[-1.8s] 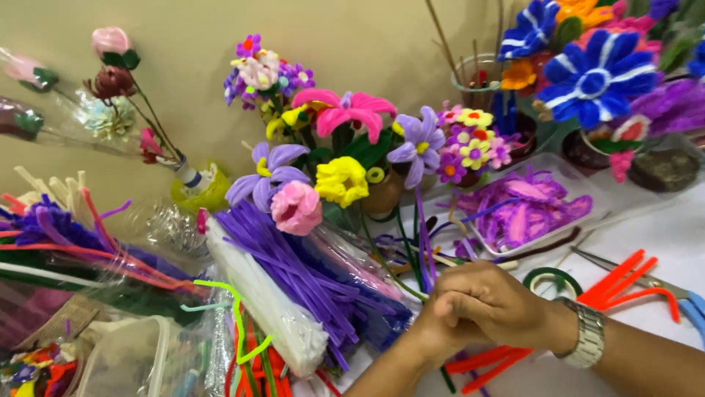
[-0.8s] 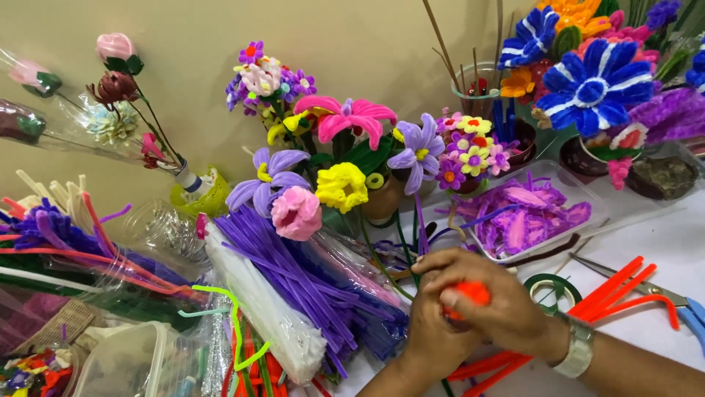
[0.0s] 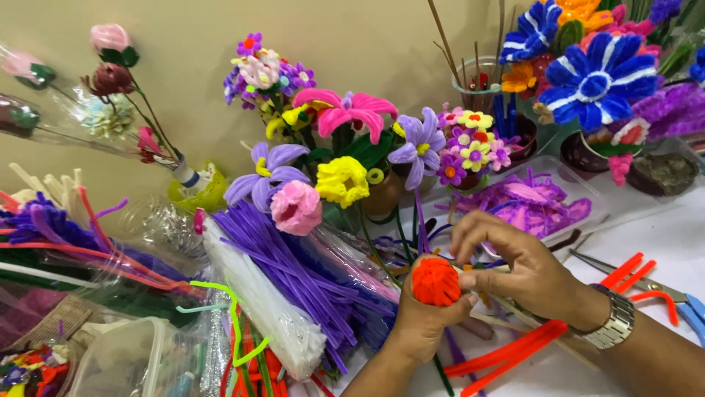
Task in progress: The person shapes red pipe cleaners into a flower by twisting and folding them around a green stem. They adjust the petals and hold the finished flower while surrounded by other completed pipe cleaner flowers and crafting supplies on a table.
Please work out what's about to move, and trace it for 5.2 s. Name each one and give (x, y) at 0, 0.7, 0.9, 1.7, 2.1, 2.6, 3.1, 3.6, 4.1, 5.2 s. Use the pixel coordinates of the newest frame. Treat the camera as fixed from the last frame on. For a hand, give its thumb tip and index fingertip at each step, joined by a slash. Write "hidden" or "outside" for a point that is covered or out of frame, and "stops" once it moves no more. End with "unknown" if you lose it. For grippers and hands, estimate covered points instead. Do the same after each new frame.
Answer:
red pipe cleaner flower on green stem: (436, 282) (432, 279) (432, 276) (432, 279) (431, 279) (433, 280) (435, 282) (439, 281) (450, 304) (468, 309)
left hand: (475, 299)/(447, 273) (477, 306)/(454, 272) (468, 299)/(438, 262) (471, 290)/(440, 263) (473, 295)/(439, 268) (438, 292)/(456, 283) (470, 323)/(464, 261) (474, 301)/(436, 266) (464, 297)/(428, 272) (450, 282)/(448, 279)
right hand: (460, 278)/(458, 268) (447, 294)/(436, 267) (439, 304)/(438, 254) (449, 284)/(441, 257) (451, 284)/(447, 259) (457, 285)/(445, 257) (452, 310)/(431, 262) (448, 307)/(448, 269) (470, 322)/(434, 280) (476, 312)/(457, 285)

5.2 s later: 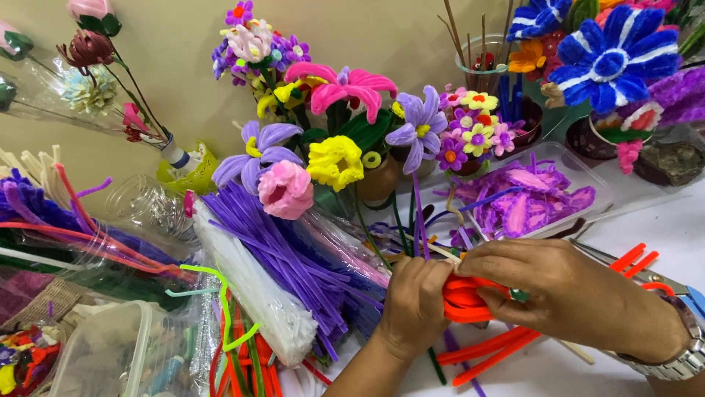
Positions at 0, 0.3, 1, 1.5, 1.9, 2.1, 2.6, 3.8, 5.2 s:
red pipe cleaner flower on green stem: (468, 298) (463, 297) (460, 273) (454, 266) (466, 275) (467, 274) (471, 307) (457, 271) (464, 302)
left hand: (450, 270)/(448, 267) (445, 270)/(444, 259) (446, 274)/(425, 248) (455, 270)/(451, 257) (461, 276)/(460, 266) (460, 277)/(459, 266) (462, 292)/(469, 279) (459, 278)/(438, 257) (455, 313)/(465, 285)
right hand: (476, 301)/(457, 273) (482, 298)/(454, 285) (482, 272)/(458, 248) (473, 273)/(459, 249) (482, 269)/(482, 266) (484, 271)/(482, 268) (483, 269)/(460, 248) (458, 274)/(462, 256) (471, 301)/(484, 308)

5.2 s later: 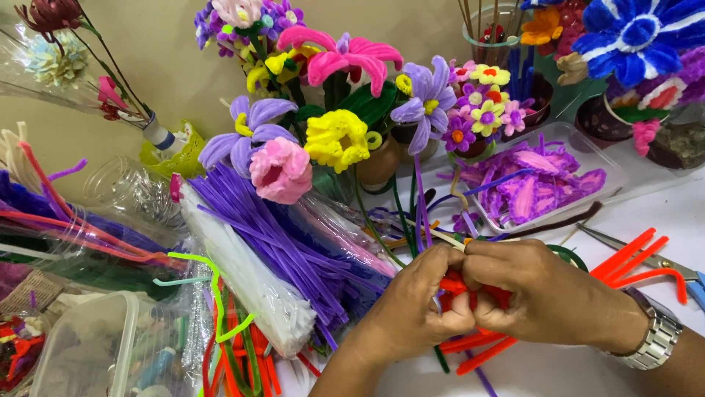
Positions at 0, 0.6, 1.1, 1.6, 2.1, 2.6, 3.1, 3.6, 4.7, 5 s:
red pipe cleaner flower on green stem: (467, 290) (461, 250) (472, 259) (479, 272) (468, 259) (470, 262) (468, 253) (458, 243) (443, 228) (442, 234)
left hand: (457, 301)/(467, 273) (443, 253)/(442, 231) (453, 261)/(452, 257) (463, 273)/(462, 265) (448, 263)/(445, 256) (444, 259)/(445, 250) (443, 259)/(444, 248) (444, 259)/(434, 255) (441, 252)/(413, 226) (471, 281)/(461, 242)
right hand: (474, 289)/(488, 297) (478, 261)/(470, 247) (484, 258)/(458, 219) (493, 259)/(460, 241) (489, 249)/(473, 246) (487, 261)/(479, 264) (470, 263)/(460, 254) (455, 268)/(464, 259) (463, 254)/(459, 244) (473, 260)/(467, 247)

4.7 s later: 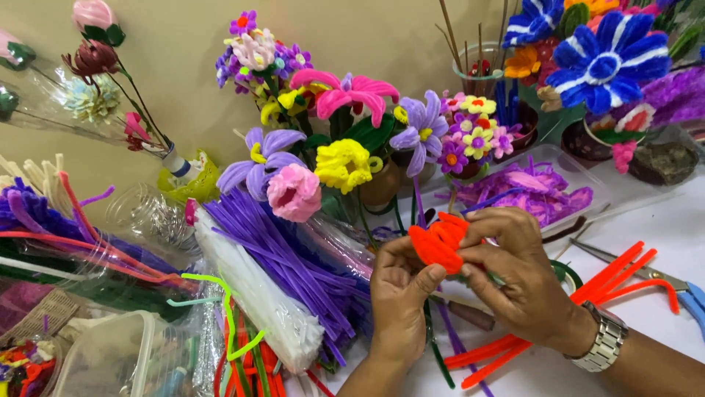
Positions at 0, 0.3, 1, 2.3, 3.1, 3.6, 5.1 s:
red pipe cleaner flower on green stem: (442, 244) (441, 249) (418, 275) (432, 290) (433, 292) (474, 302) (450, 281)
left hand: (441, 266)/(415, 243) (471, 293)/(460, 257) (460, 302)/(423, 250) (462, 317)/(428, 261) (469, 317)/(448, 272) (496, 334)/(458, 252) (469, 294)/(437, 265)
right hand: (461, 268)/(457, 258) (471, 273)/(465, 260) (460, 301)/(453, 285) (452, 307)/(454, 293) (464, 314)/(466, 288) (448, 308)/(436, 296) (458, 303)/(475, 294)

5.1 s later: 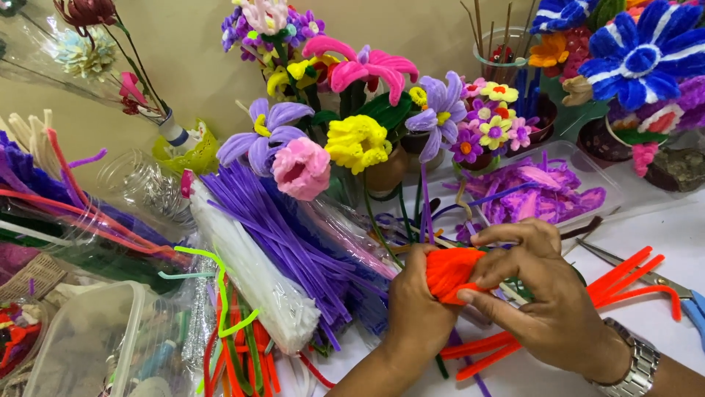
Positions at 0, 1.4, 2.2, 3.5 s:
red pipe cleaner flower on green stem: (455, 275) (463, 307) (475, 305) (452, 280)
left hand: (472, 289)/(441, 257) (483, 308)/(441, 281) (497, 330)/(490, 304) (478, 296)/(450, 268)
right hand: (464, 298)/(483, 290) (475, 317)/(448, 302) (474, 289)/(456, 301) (467, 301)/(482, 271)

